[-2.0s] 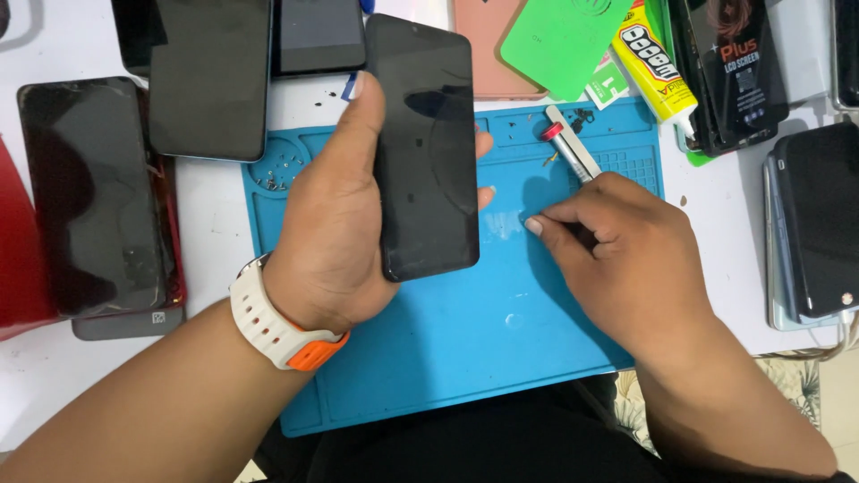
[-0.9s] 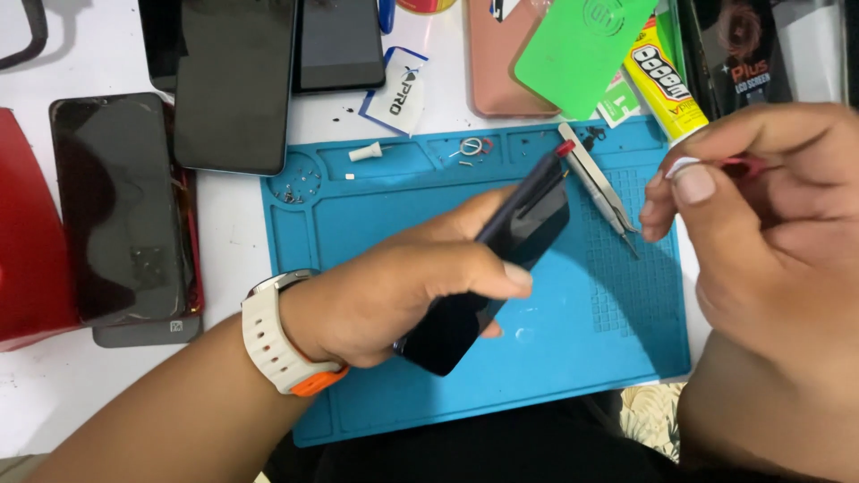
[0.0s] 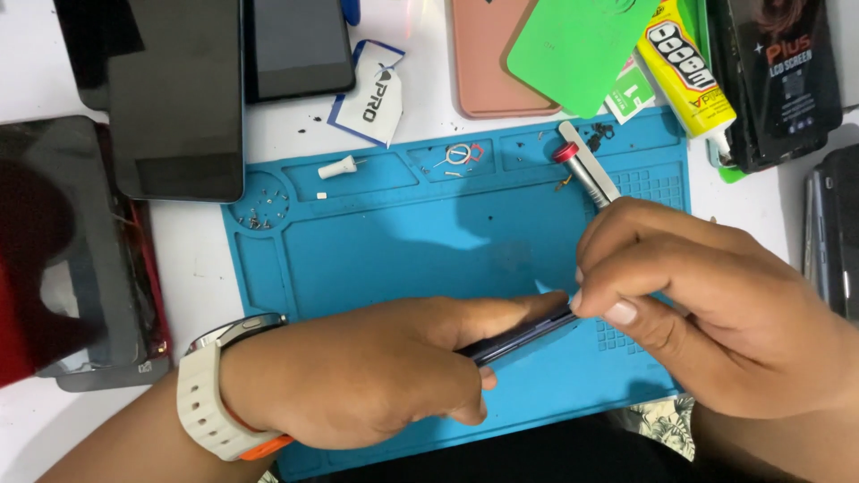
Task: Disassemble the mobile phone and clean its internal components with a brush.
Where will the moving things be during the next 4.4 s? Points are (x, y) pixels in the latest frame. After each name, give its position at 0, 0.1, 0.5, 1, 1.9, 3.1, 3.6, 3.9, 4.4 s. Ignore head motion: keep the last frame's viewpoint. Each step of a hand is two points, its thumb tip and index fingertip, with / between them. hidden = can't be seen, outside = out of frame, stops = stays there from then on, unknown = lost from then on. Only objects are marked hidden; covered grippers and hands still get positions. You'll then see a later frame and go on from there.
dark purple Oppo phone: (517, 335) (519, 341) (511, 357) (513, 354) (515, 342) (458, 307) (455, 307) (453, 283) (470, 271)
pink silicone phone case: (489, 59) (489, 59) (489, 59) (489, 59) (489, 59) (489, 59) (678, 7) (766, 12) (812, 17)
left hand: (483, 398)/(569, 306) (472, 403)/(480, 418) (472, 415)/(467, 426) (494, 405)/(583, 351) (503, 392)/(590, 347) (451, 294)/(524, 214) (442, 293)/(520, 213) (436, 274)/(501, 184) (467, 221)/(504, 185)
right hand: (617, 304)/(576, 301) (616, 313)/(573, 309) (602, 334)/(558, 327) (598, 318)/(560, 337) (579, 319)/(581, 302) (549, 184)/(512, 149) (671, 74)/(766, 35) (755, 95)/(774, 64) (800, 125)/(820, 108)

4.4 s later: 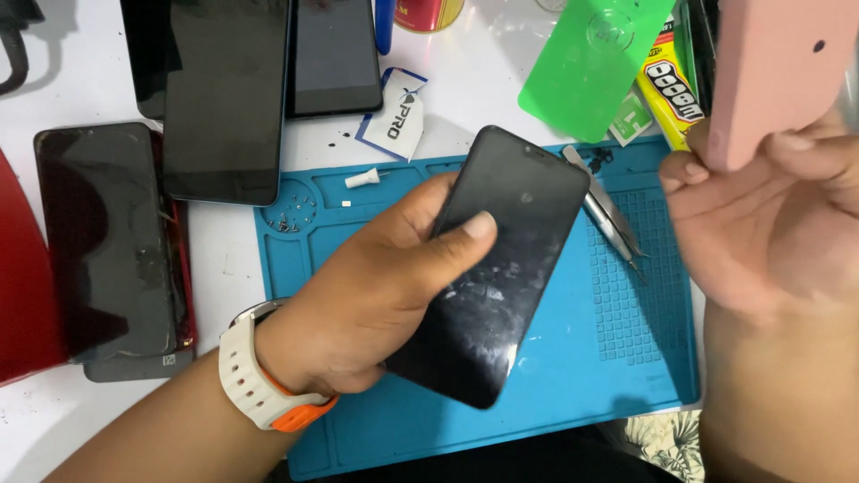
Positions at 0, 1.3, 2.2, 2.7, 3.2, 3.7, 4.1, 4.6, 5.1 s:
dark purple Oppo phone: (489, 268) (471, 256) (433, 99) (466, 98) (422, 82) hidden hidden hidden hidden
pink silicone phone case: (778, 60) (744, 85) (481, 231) (478, 222) (451, 206) (440, 197) (434, 186) (496, 152) (501, 163)
left hand: (490, 220)/(519, 195) (430, 166)/(534, 210) (454, 215)/(476, 135) (459, 193)/(499, 141) (427, 176)/(468, 127) (406, 163)/(433, 111) (384, 151)/(418, 96) (415, 161)/(459, 107) (418, 163)/(484, 144)
right hand: (775, 149)/(790, 134) (717, 228)/(699, 185) (539, 327)/(542, 352) (516, 303)/(570, 303) (591, 199)/(578, 240) (565, 186)/(557, 170) (596, 213)/(585, 161) (615, 186)/(608, 151) (622, 191)/(614, 174)

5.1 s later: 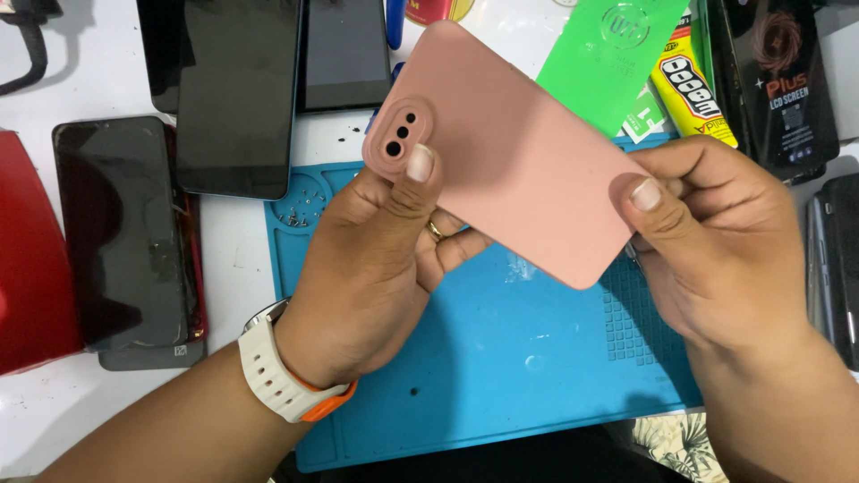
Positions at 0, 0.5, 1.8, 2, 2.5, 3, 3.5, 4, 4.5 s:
pink silicone phone case: (507, 157) (562, 301) (532, 347) (528, 344) (523, 348) (519, 366) (529, 353) (515, 383) (519, 389)
left hand: (423, 156)/(491, 138) (538, 269)/(574, 251) (519, 247)/(544, 273) (513, 239)/(518, 277) (513, 241)/(511, 280) (520, 255)/(517, 298) (524, 242)/(559, 249) (549, 281)/(472, 318) (553, 300)/(480, 336)
right hand: (631, 188)/(623, 171) (611, 226)/(592, 223) (566, 252)/(584, 290) (590, 234)/(627, 292) (587, 236)/(607, 299) (562, 262)/(599, 313) (580, 241)/(624, 297) (554, 265)/(581, 310) (554, 282)/(566, 322)

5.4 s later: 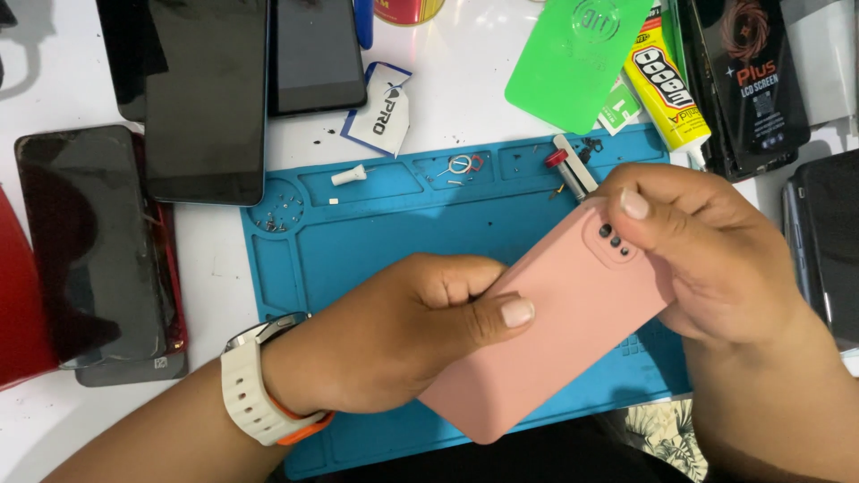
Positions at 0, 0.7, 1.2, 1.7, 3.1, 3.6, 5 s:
dark purple Oppo phone: hidden hidden hidden (545, 222) (447, 143) (445, 148) (518, 251)
pink silicone phone case: (550, 319) (558, 269) (568, 234) (583, 218) (447, 150) (445, 152) (516, 259)
left hand: (526, 307)/(479, 344) (519, 284)/(484, 322) (509, 316)/(561, 261) (556, 363)/(547, 170) (478, 248)/(431, 138) (477, 245)/(429, 131) (511, 281)/(562, 219)
right hand: (618, 201)/(635, 248) (677, 173)/(638, 216) (709, 154)/(692, 208) (687, 202)/(630, 102) (534, 273)/(514, 248) (541, 254)/(543, 306) (577, 367)/(563, 329)

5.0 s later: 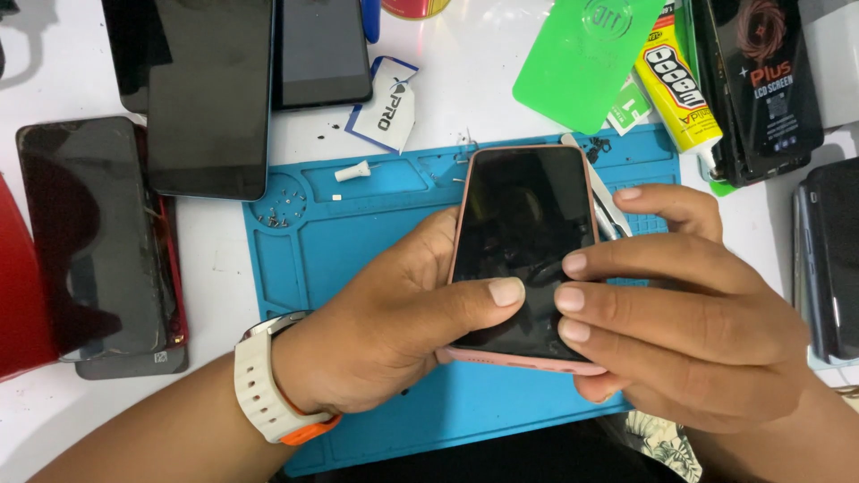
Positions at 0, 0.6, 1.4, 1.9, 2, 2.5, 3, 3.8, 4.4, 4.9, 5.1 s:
dark purple Oppo phone: (526, 255) (533, 237) (519, 254) (527, 259) (527, 268) (431, 155) (417, 150) (439, 240) (416, 233) (406, 261) (402, 244)
pink silicone phone case: (523, 263) (533, 250) (519, 259) (527, 265) (525, 273) (442, 151) (427, 145) (433, 203) (424, 202) (400, 219) (405, 218)
left hand: (520, 287)/(571, 223) (556, 348)/(574, 314) (551, 378)/(559, 390) (506, 249)/(440, 140) (496, 255)/(421, 138) (445, 217)/(416, 117) (442, 215)/(383, 100) (408, 224)/(408, 173) (456, 262)/(397, 140) (431, 280)/(403, 136) (428, 258)/(396, 152)
right hand: (584, 374)/(570, 335) (570, 364)/(617, 337) (561, 339)/(560, 341) (604, 362)/(593, 362) (616, 371)/(592, 360) (561, 295)/(572, 210) (569, 288)/(559, 211) (569, 304)/(549, 255) (547, 293)/(526, 244) (566, 323)/(554, 259) (570, 333)/(559, 251)

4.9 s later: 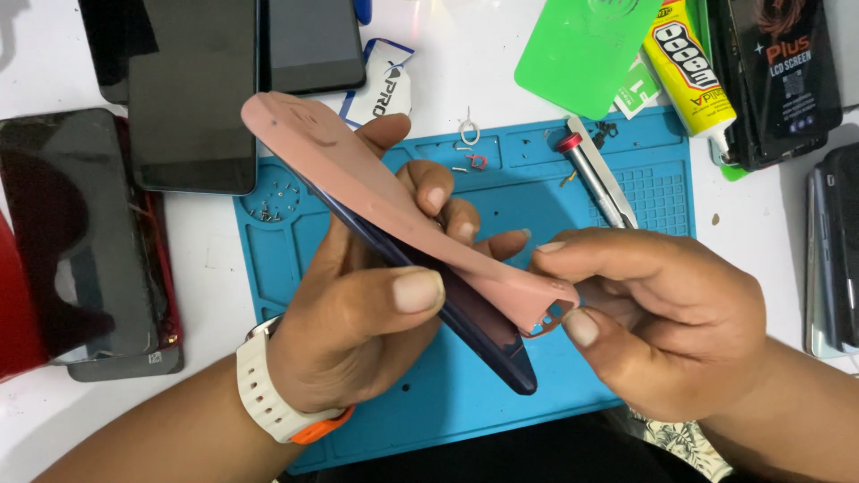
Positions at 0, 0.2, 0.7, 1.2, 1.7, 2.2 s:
dark purple Oppo phone: (403, 258) (398, 241) (407, 221) (393, 208) (421, 161) (448, 200)
pink silicone phone case: (396, 212) (401, 211) (406, 196) (402, 189) (434, 134) (448, 200)
left hand: (429, 279)/(397, 123) (426, 255)/(389, 141) (451, 248)/(378, 158) (463, 246)/(364, 181) (445, 199)/(408, 105) (472, 219)/(467, 148)
right hand: (573, 318)/(560, 251) (578, 329)/(565, 243) (531, 341)/(544, 262) (545, 290)/(555, 248) (586, 209)/(570, 173) (565, 228)/(557, 200)

